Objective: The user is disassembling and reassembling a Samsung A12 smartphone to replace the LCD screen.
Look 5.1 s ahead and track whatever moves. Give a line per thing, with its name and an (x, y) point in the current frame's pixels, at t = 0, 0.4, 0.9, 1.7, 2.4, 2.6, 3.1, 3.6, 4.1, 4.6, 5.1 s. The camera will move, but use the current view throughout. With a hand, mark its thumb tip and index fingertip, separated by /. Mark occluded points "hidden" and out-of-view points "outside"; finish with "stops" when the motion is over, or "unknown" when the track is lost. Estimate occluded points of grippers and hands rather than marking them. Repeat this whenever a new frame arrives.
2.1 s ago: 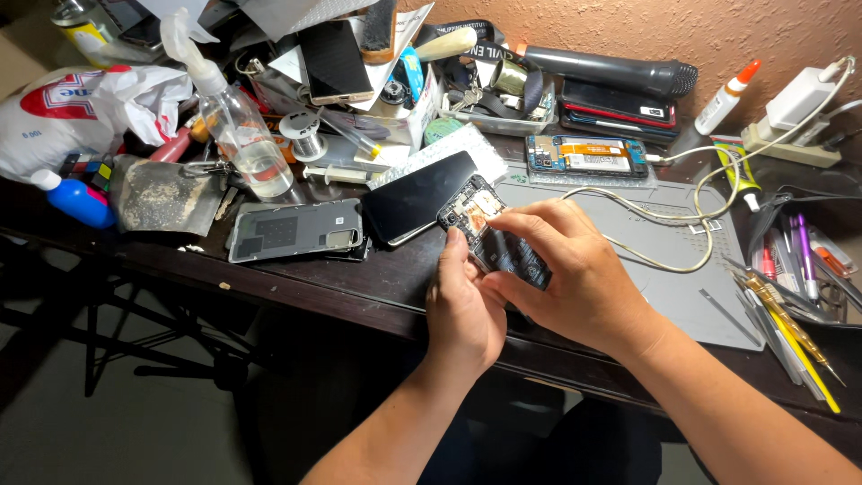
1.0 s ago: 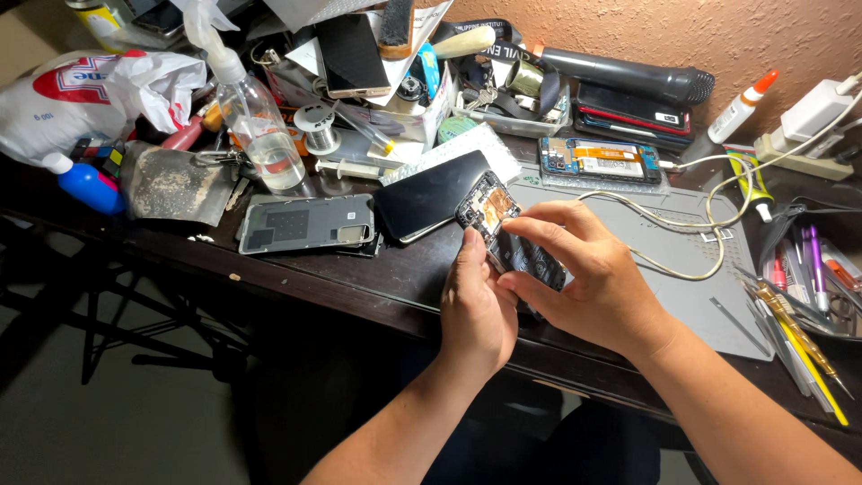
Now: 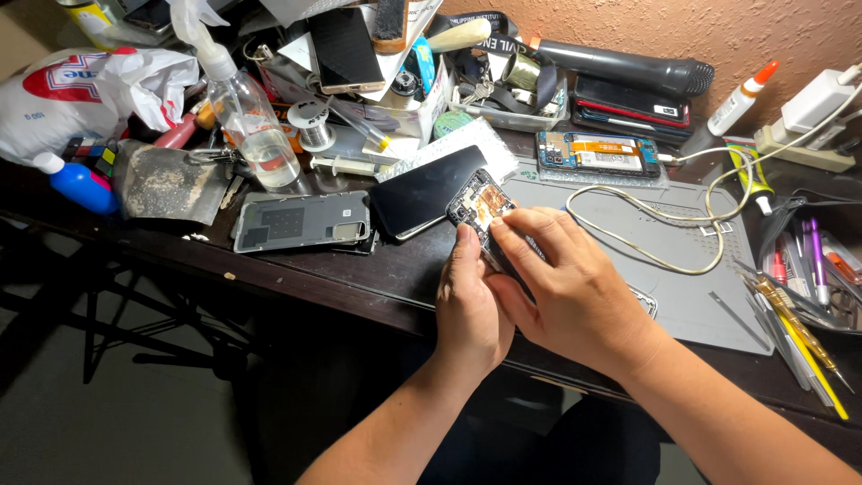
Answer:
opened smartphone with exposed circuit board: (501, 232) (502, 229) (522, 232) (567, 278) (567, 283) (564, 284) (559, 282) (555, 282) (552, 279) (548, 265) (531, 229)
black phone battery: (531, 259) (535, 258) (541, 257) (566, 312) (565, 317) (561, 317) (553, 319) (549, 319) (546, 316) (552, 284) (536, 256)
left hand: (461, 228)/(507, 205) (466, 224)/(511, 215) (501, 235)/(512, 235) (560, 268)/(578, 229) (562, 272)/(582, 241) (560, 272)/(580, 243) (560, 265)/(580, 234) (550, 261)/(575, 239) (548, 260)/(573, 239) (517, 219)/(549, 221) (520, 201)/(541, 176)
right hand: (494, 272)/(494, 227) (492, 270)/(496, 229) (515, 260)/(516, 225) (586, 281)/(578, 249) (587, 290)/(572, 257) (586, 292)/(569, 258) (581, 287)/(565, 250) (586, 296)/(560, 253) (592, 305)/(562, 248) (602, 279)/(601, 231) (563, 279)/(562, 223)

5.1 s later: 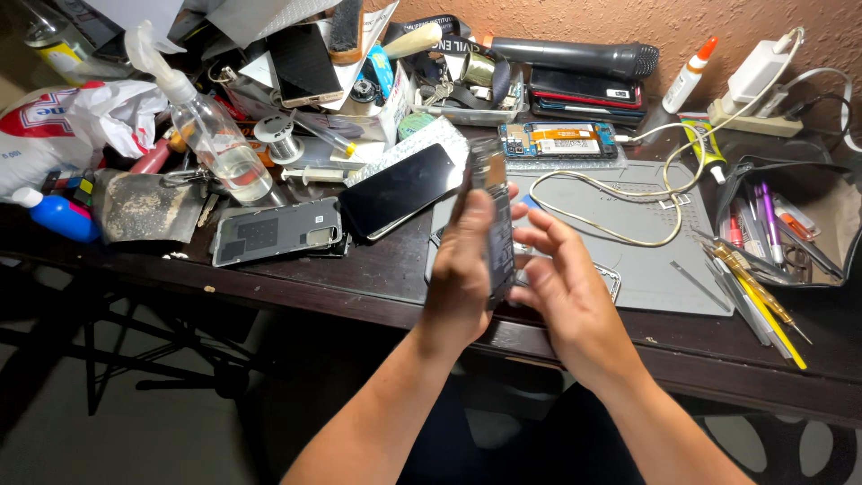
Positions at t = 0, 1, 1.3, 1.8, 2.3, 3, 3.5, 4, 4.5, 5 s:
opened smartphone with exposed circuit board: (494, 224) (512, 255) (511, 256) (521, 262) (521, 195) (505, 239) (531, 291) stops
black phone battery: (501, 249) (515, 275) (514, 277) (522, 281) (570, 269) (634, 253) (635, 271) (652, 279) stops
left hand: (478, 197)/(500, 172) (482, 219)/(549, 223) (485, 226)/(542, 233) (497, 229)/(552, 240) (530, 207)/(505, 150) (474, 193)/(539, 204) (495, 234)/(573, 247) (488, 239)/(555, 238) (488, 240)/(558, 244) (485, 243)/(569, 266)
right hand: (524, 269)/(524, 215) (543, 236)/(541, 220) (531, 237)/(536, 221) (547, 238)/(551, 208) (526, 262)/(520, 200) (621, 259)/(627, 205) (631, 270)/(654, 238) (553, 285)/(545, 238) (553, 310)/(543, 309) (550, 338)/(549, 326)

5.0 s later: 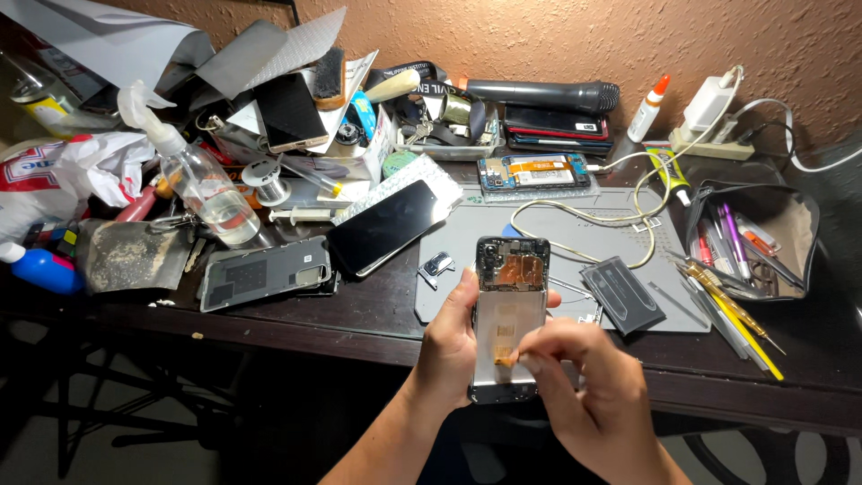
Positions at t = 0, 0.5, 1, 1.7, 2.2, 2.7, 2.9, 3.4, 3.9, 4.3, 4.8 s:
opened smartphone with exposed circuit board: (510, 319) (499, 310) (492, 307) (486, 299) (486, 300) (484, 301) (484, 301) (493, 296) (612, 386) outside outside
left hand: (469, 272)/(549, 290) (459, 281)/(539, 285) (445, 286)/(519, 275) (447, 293)/(519, 276) (447, 297)/(514, 273) (446, 297)/(511, 274) (448, 295)/(513, 273) (459, 285)/(533, 278) (571, 376)/(655, 377) outside outside
right hand: (535, 360)/(533, 349) (504, 325)/(519, 312) (488, 332)/(537, 326) (491, 324)/(498, 304) (490, 323)/(497, 297) (494, 322)/(495, 299) (495, 322)/(494, 299) (500, 315)/(497, 288) (628, 422)/(628, 399) outside outside

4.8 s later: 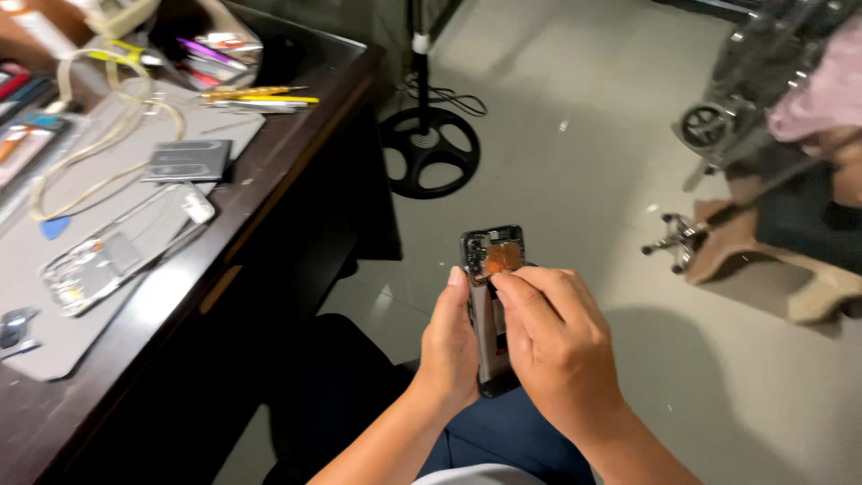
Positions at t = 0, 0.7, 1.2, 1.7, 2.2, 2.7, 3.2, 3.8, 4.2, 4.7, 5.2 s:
opened smartphone with exposed circuit board: (493, 309) (546, 366) (533, 360) (516, 356) (523, 369) (545, 372) (547, 377) (547, 382) (544, 381) (538, 361) (524, 298)
left hand: (458, 272)/(513, 272) (519, 323)/(572, 331) (510, 326)/(558, 328) (492, 325)/(532, 322) (505, 327)/(536, 337) (535, 359)/(548, 330) (538, 368)/(559, 341) (538, 371)/(560, 344) (535, 354)/(557, 353) (526, 333)/(536, 314) (508, 276)/(512, 257)
right hand: (515, 286)/(498, 276) (596, 362)/(583, 351) (583, 360)/(576, 349) (563, 355)/(553, 344) (561, 354)/(554, 343) (575, 364)/(568, 336) (560, 363)/(582, 307) (552, 355)/(572, 309) (549, 356)/(569, 309) (542, 337)/(549, 290) (524, 276)/(521, 235)

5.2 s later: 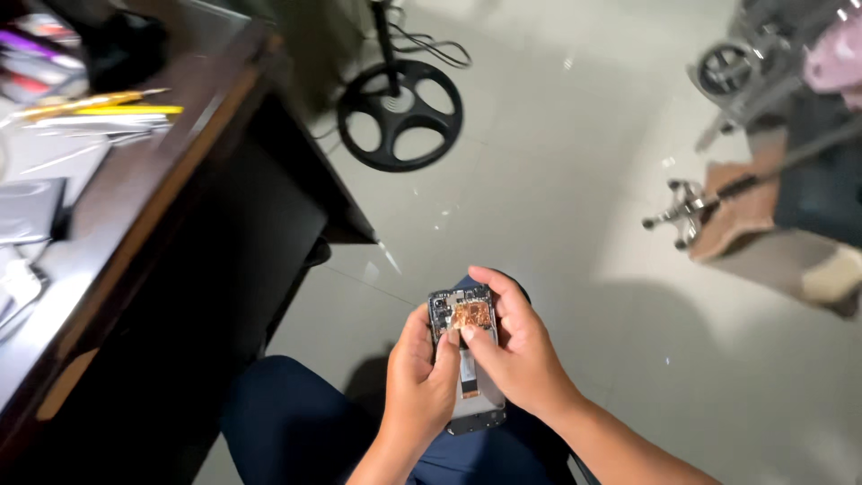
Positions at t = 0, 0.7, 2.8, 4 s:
opened smartphone with exposed circuit board: (469, 358) (577, 385) outside outside
left hand: (449, 332)/(457, 303) (559, 368)/(551, 340) outside outside
right hand: (471, 328)/(471, 272) (581, 366)/(553, 320) outside outside

